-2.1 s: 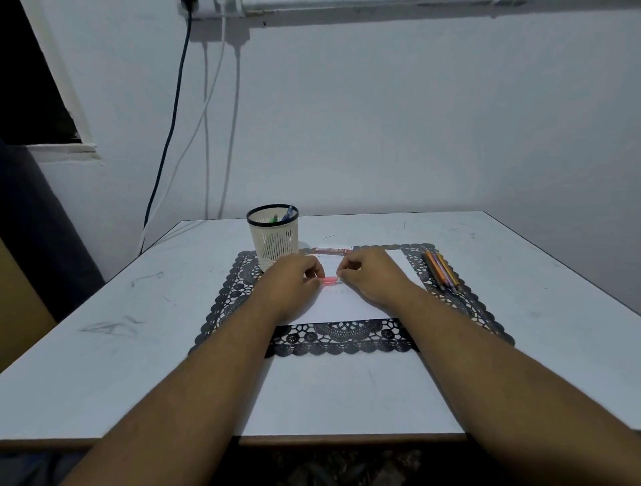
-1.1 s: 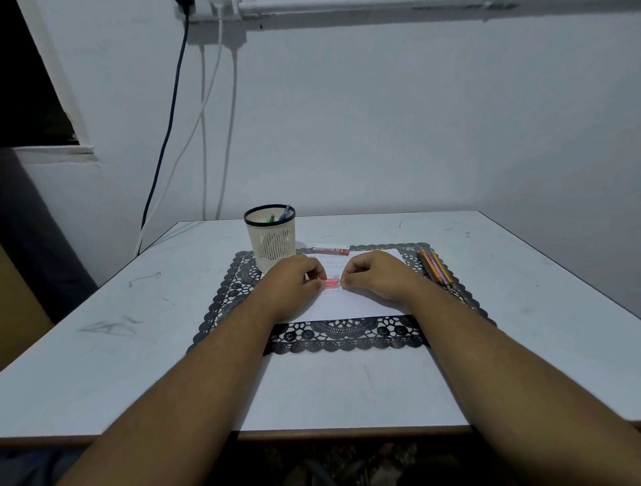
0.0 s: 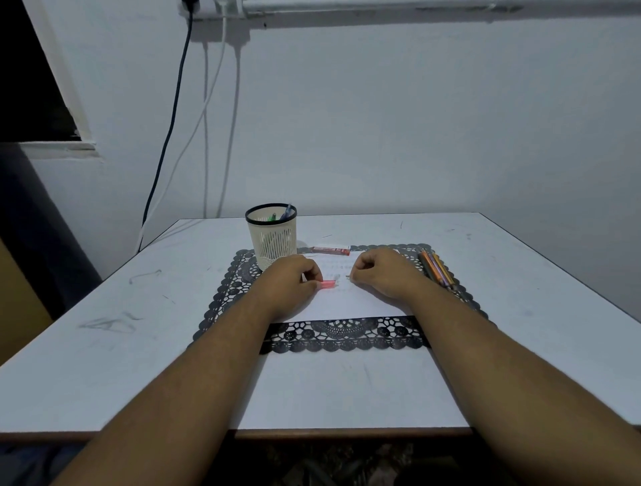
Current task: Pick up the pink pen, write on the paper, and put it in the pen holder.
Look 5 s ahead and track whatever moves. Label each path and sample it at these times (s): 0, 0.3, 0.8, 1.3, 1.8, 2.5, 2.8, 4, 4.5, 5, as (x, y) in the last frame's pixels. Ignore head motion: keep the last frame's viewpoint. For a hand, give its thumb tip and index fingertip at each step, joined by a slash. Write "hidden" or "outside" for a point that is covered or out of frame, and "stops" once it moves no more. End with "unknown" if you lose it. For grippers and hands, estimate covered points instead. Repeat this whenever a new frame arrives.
red pencil lead case: (330, 251) (330, 251) (330, 251) (330, 251) (324, 250) (332, 245) (323, 247) (316, 243) (314, 233) (318, 232)
tiny pencil eraser plug: (349, 277) (334, 279) hidden hidden hidden hidden hidden hidden hidden hidden
left hand: (319, 281)/(320, 283) (321, 283)/(323, 284) (314, 282)/(319, 284) (315, 283)/(319, 286) (317, 284)/(319, 281) (322, 252)/(321, 227) (321, 250)/(325, 241) (318, 251)/(316, 233) (320, 239)/(318, 230) (321, 237)/(321, 228)
right hand: (354, 276)/(357, 282) (338, 277)/(339, 281) (360, 268)/(359, 273) (347, 247)/(344, 242) (349, 254)/(344, 256) (351, 236)/(346, 239) (337, 239)/(335, 237) (338, 245)/(334, 249) (330, 251)/(322, 253) (332, 244)/(324, 248)

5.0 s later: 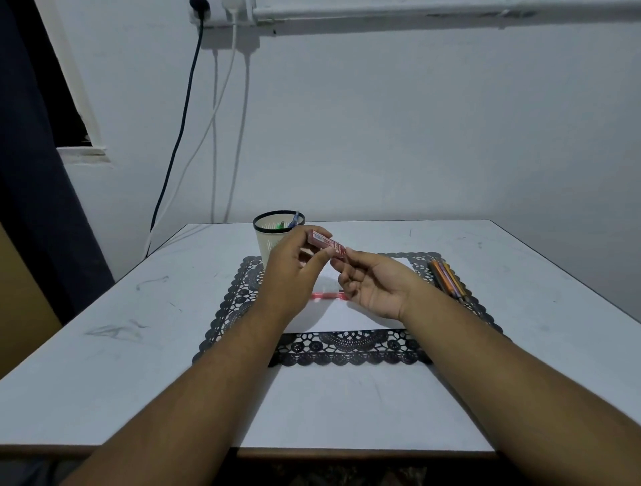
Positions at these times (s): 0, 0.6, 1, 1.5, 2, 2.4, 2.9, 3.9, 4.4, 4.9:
red pencil lead case: (327, 243) (325, 244) (324, 242) (335, 260) (334, 265) (334, 264) (336, 269) (337, 276) (336, 272) (351, 252)
left hand: (330, 247)/(330, 239) (327, 248)/(330, 242) (330, 248)/(330, 241) (334, 270)/(332, 257) (337, 280)/(338, 257) (342, 279)/(339, 254) (343, 283)/(341, 254) (346, 285)/(350, 249) (347, 273)/(349, 249) (339, 250)/(360, 242)
right hand: (340, 254)/(333, 258) (337, 250)/(329, 258) (338, 256)/(332, 260) (351, 242)/(353, 250) (348, 251)/(345, 243) (349, 245)/(351, 242) (354, 237)/(354, 237) (394, 214)/(393, 212) (397, 229)/(394, 226) (397, 233)/(398, 228)

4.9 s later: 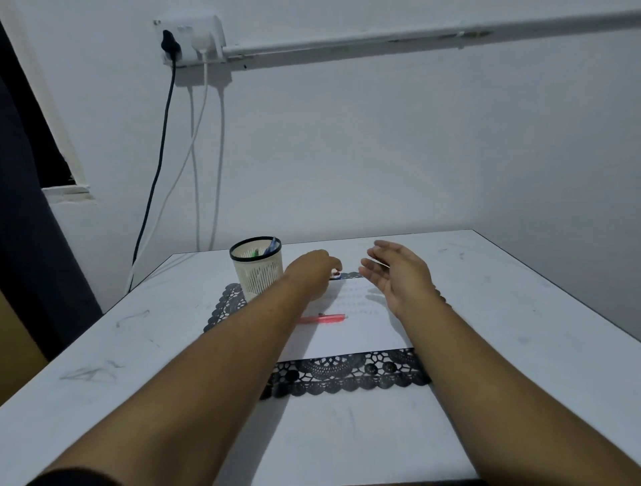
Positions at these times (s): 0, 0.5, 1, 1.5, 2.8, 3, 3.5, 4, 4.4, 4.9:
pink mechanical pencil: (319, 320) (319, 320) (312, 316) (312, 294) (310, 290) (310, 290) (302, 287) (306, 293) stops
red pencil lead case: (334, 273) (313, 281) stops
tiny pencil eraser plug: (320, 315) (320, 315) (320, 315) (320, 315) (320, 315) (320, 315) (321, 314) (324, 313) (331, 295) (333, 276)
left hand: (320, 271)/(342, 261) (321, 288)/(325, 286) (301, 313)/(308, 312) (300, 301)/(305, 298) (297, 299)/(304, 295) (298, 299)/(304, 295) (293, 296)/(298, 289) (295, 302)/(300, 300) stops
right hand: (373, 252)/(373, 248) (371, 251)/(372, 251) (359, 267)/(361, 266) (346, 259)/(351, 255) (335, 266)/(340, 265) (334, 269)/(337, 271) (321, 308)/(323, 304) (326, 307)/(325, 310) (334, 286)/(330, 294) (336, 272)/(334, 272)

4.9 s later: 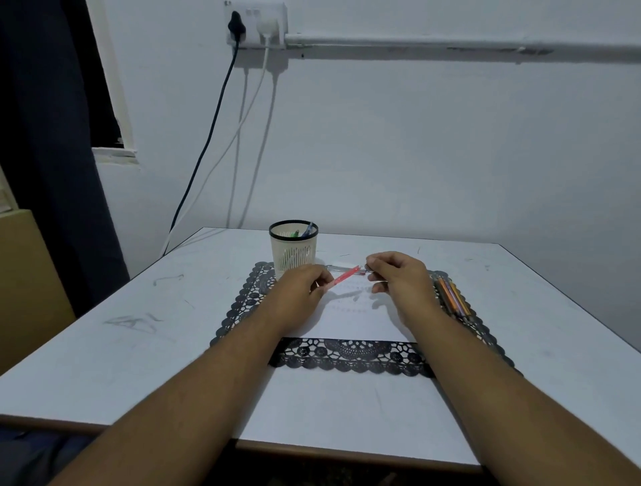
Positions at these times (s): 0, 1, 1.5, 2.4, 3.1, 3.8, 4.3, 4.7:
small clear pencil cap: hidden hidden hidden hidden (355, 299) (366, 271) stops
right hand: (370, 263)/(368, 264) (368, 265)/(365, 267) (370, 260)/(369, 275) (362, 263)/(362, 278) (358, 299)/(353, 300) (377, 273)/(373, 275) (370, 268)/(367, 270) (368, 268)/(364, 270)

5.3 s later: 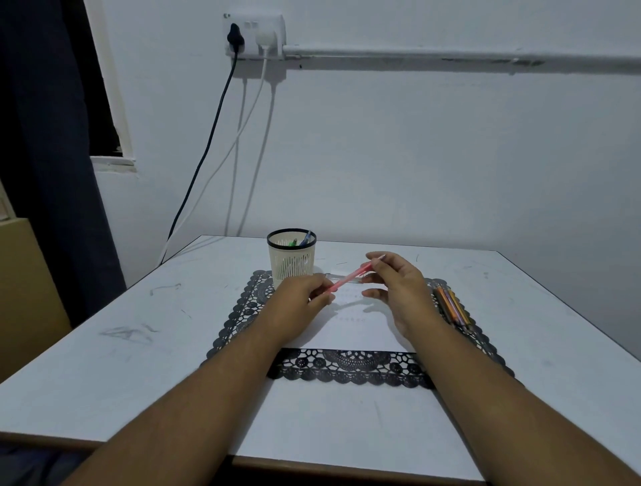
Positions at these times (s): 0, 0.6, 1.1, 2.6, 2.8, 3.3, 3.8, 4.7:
pink mechanical pencil: (353, 276) (363, 275) (368, 278) stops
small clear pencil cap: (382, 258) (393, 251) (400, 252) stops
left hand: (332, 294)/(333, 294) (340, 303)/(333, 306) stops
right hand: (375, 262)/(366, 259) (391, 247)/(380, 262) (397, 250)/(390, 266) (396, 253)/(395, 269) (402, 250)/(393, 267) (400, 250)/(391, 268) (403, 250)/(396, 269) (399, 255)/(397, 270)

